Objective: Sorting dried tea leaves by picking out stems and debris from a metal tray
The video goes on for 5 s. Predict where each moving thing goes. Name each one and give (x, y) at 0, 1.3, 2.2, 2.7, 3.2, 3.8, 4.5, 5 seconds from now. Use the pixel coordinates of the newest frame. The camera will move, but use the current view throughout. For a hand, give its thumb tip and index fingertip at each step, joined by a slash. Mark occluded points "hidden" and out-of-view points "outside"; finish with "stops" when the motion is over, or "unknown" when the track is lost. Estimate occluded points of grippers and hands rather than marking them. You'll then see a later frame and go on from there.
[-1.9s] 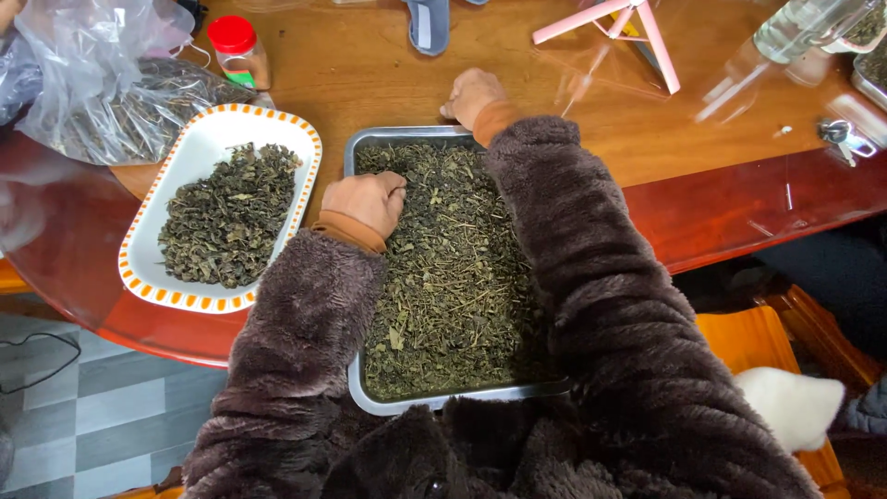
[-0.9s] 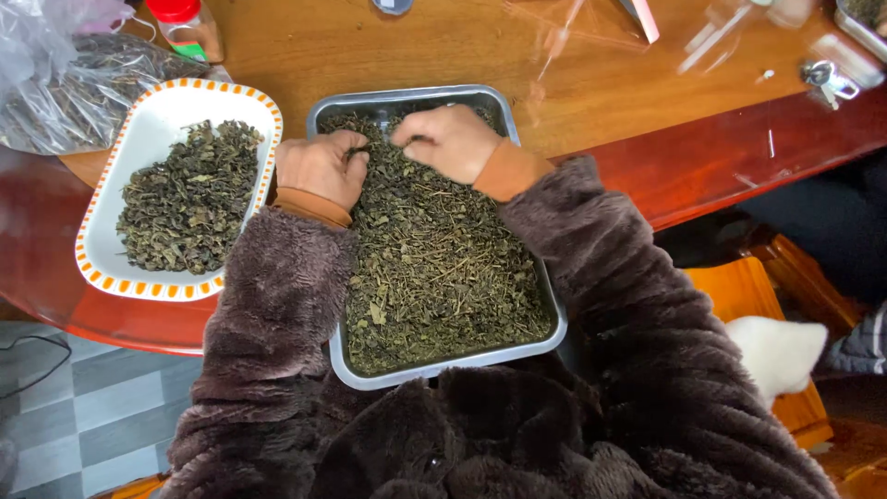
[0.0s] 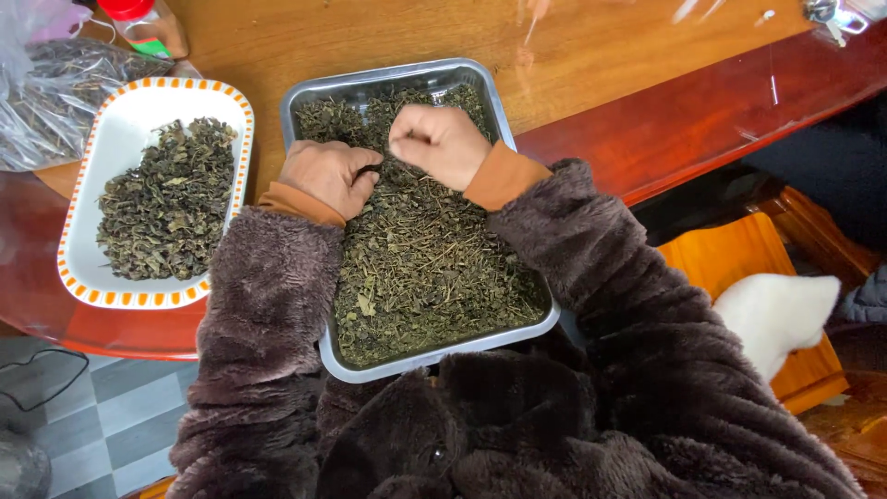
left hand: (372, 175)/(380, 160) (365, 143)/(367, 151) (372, 183)/(374, 174) (373, 173)/(373, 167) (345, 131)/(350, 129) (335, 137)/(337, 123) (359, 165)/(360, 171) (312, 124)/(305, 128)
right hand: (396, 143)/(391, 148) (423, 75)/(424, 110) (393, 175)/(387, 173) (392, 160)/(391, 167) (392, 151)/(388, 162) (394, 176)/(397, 180) (408, 132)/(403, 137) (427, 129)/(416, 139)

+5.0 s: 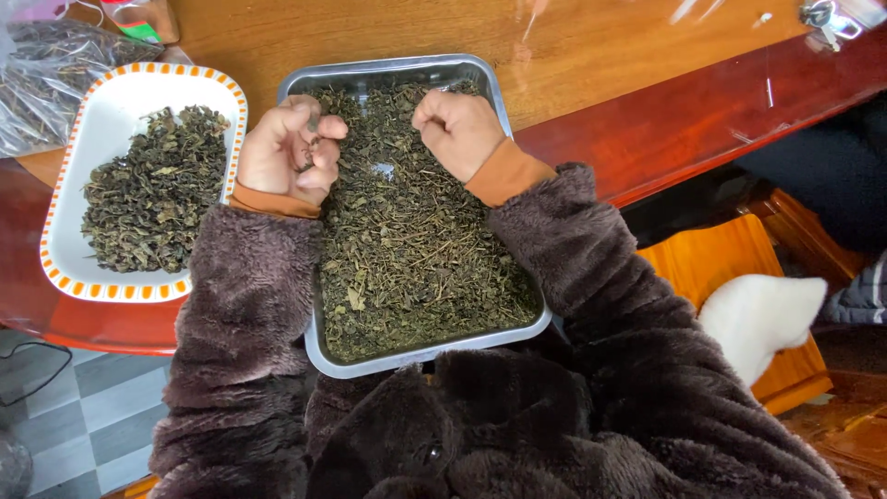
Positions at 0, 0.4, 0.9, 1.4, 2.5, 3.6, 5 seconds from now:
small bunch of dried tea leaves: (306, 150) (310, 146) (315, 148) (315, 152) hidden (310, 174) (325, 164)
left hand: (310, 112)/(303, 116) (322, 118)/(320, 108) (330, 115)/(330, 110) (330, 119)/(333, 112) (402, 165)/(391, 189) (326, 133)/(328, 156) (349, 135)/(348, 124)
right hand: (427, 120)/(415, 131) (419, 123)/(410, 125) (395, 163)/(409, 166) (464, 142)/(459, 154) (415, 51)/(388, 95) (417, 150)/(412, 152) (434, 174)/(433, 172)

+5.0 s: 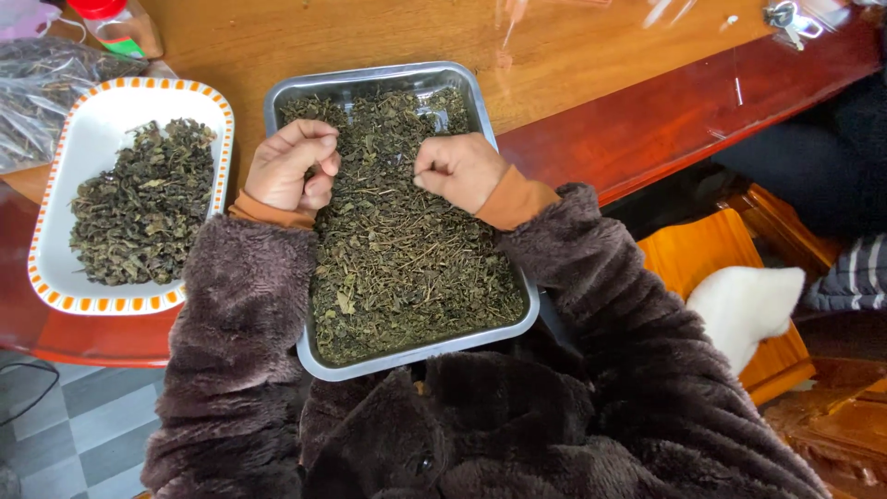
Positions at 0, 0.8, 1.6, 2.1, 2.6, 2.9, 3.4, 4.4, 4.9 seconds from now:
left hand: (333, 142)/(332, 132) (306, 97)/(307, 92) (335, 122)/(336, 115) (336, 123)/(337, 115) (326, 116)/(327, 106) (309, 106)/(310, 104) (315, 112)/(317, 105) stops
right hand: (419, 178)/(417, 176) (441, 177)/(432, 177) (436, 139)/(433, 135) (410, 159)/(404, 163) (392, 147)/(391, 149) (395, 122)/(406, 131) (384, 142)/(387, 149) (432, 104)/(438, 107) (410, 120)/(408, 125)

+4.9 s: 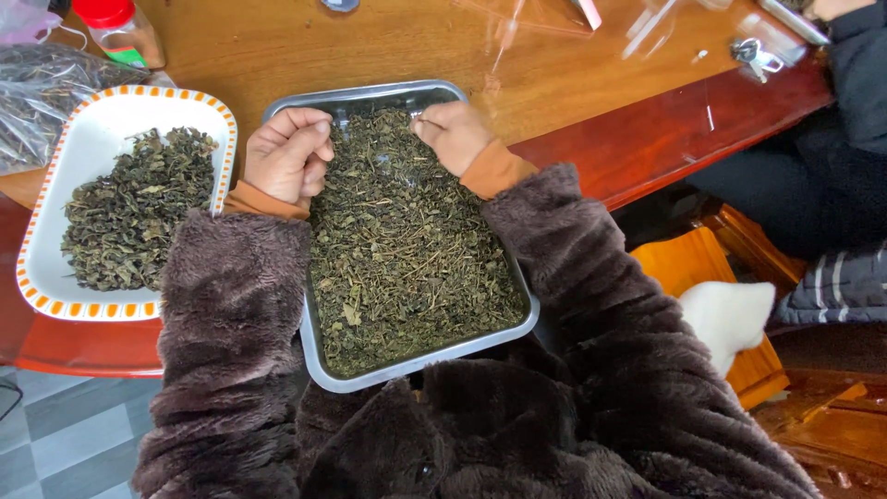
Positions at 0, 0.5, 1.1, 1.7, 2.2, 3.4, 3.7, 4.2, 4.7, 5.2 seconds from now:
small bunch of dried tea leaves: hidden hidden hidden hidden (446, 122) hidden hidden hidden (442, 165) hidden
left hand: (327, 126)/(328, 117) (324, 122)/(326, 114) (328, 123)/(330, 117) (342, 126)/(336, 126) (399, 204)/(406, 181) (325, 131)/(328, 134) (343, 140)/(338, 142) (340, 146)/(331, 149) (366, 165)/(377, 163) (405, 224)/(412, 209)
right hand: (414, 131)/(411, 136) (434, 149)/(430, 144) (431, 137)/(436, 142) (390, 166)/(398, 147) (436, 93)/(440, 100) (398, 168)/(398, 176) (407, 161)/(404, 156) (392, 187)/(392, 191) (433, 153)/(425, 141) (421, 155)/(416, 154)

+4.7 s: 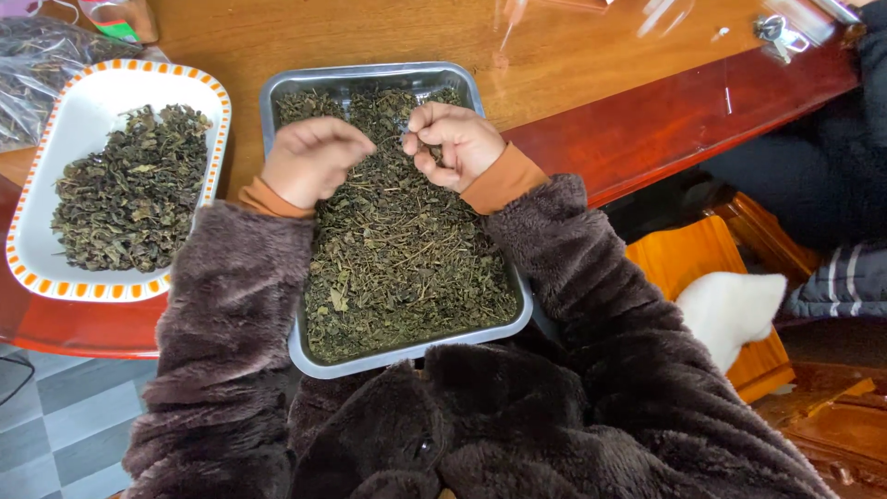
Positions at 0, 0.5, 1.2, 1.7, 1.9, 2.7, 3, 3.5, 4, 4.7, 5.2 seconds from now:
small bunch of dried tea leaves: hidden hidden hidden (301, 156) (301, 153) (290, 139) (291, 138) hidden hidden hidden hidden
small bunch of dried tea leaves: (434, 151) hidden hidden (433, 171) hidden hidden hidden hidden (412, 150) hidden hidden
left hand: (353, 150)/(365, 148) (396, 212)/(404, 197) (354, 133)/(362, 141) (309, 116)/(321, 123) (307, 110)/(323, 120) (334, 113)/(331, 125) (334, 122)/(332, 123) (341, 153)/(348, 135) (347, 163)/(347, 159) (353, 159)/(362, 157) (361, 182)/(365, 171)
right hand: (424, 138)/(416, 126) (411, 141)/(407, 140) (399, 200)/(401, 201) (412, 153)/(401, 153) (392, 134)/(383, 140) (372, 154)/(372, 153) (385, 128)/(382, 138) (373, 170)/(375, 165) (381, 129)/(381, 130) (389, 122)/(392, 136) (380, 167)/(378, 167)

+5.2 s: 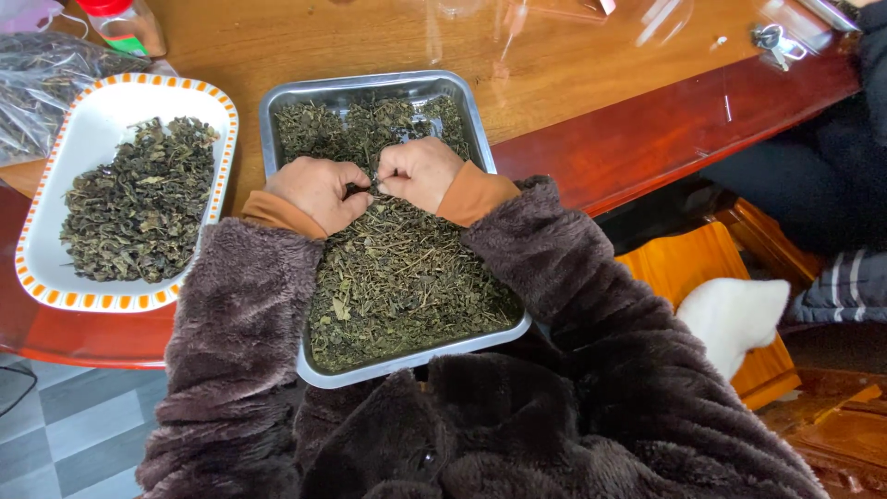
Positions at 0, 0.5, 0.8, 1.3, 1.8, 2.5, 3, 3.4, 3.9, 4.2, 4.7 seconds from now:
left hand: (365, 195)/(369, 184) (362, 189)/(370, 183) (364, 198)/(373, 189) (355, 173)/(361, 174) (321, 162)/(329, 159) (338, 194)/(334, 189) (330, 188)/(332, 194) (299, 129)/(303, 141) (304, 139)/(314, 149) (335, 149)/(333, 156) (349, 157)/(346, 155)
right hand: (383, 180)/(381, 180) (396, 128)/(399, 138) (391, 164)/(385, 161) (385, 148)/(386, 160) (379, 192)/(385, 194) (382, 167)/(375, 170) (383, 133)/(391, 153) (382, 154)/(374, 157) (380, 168)/(382, 182) (429, 141)/(422, 128) (416, 190)/(413, 189)

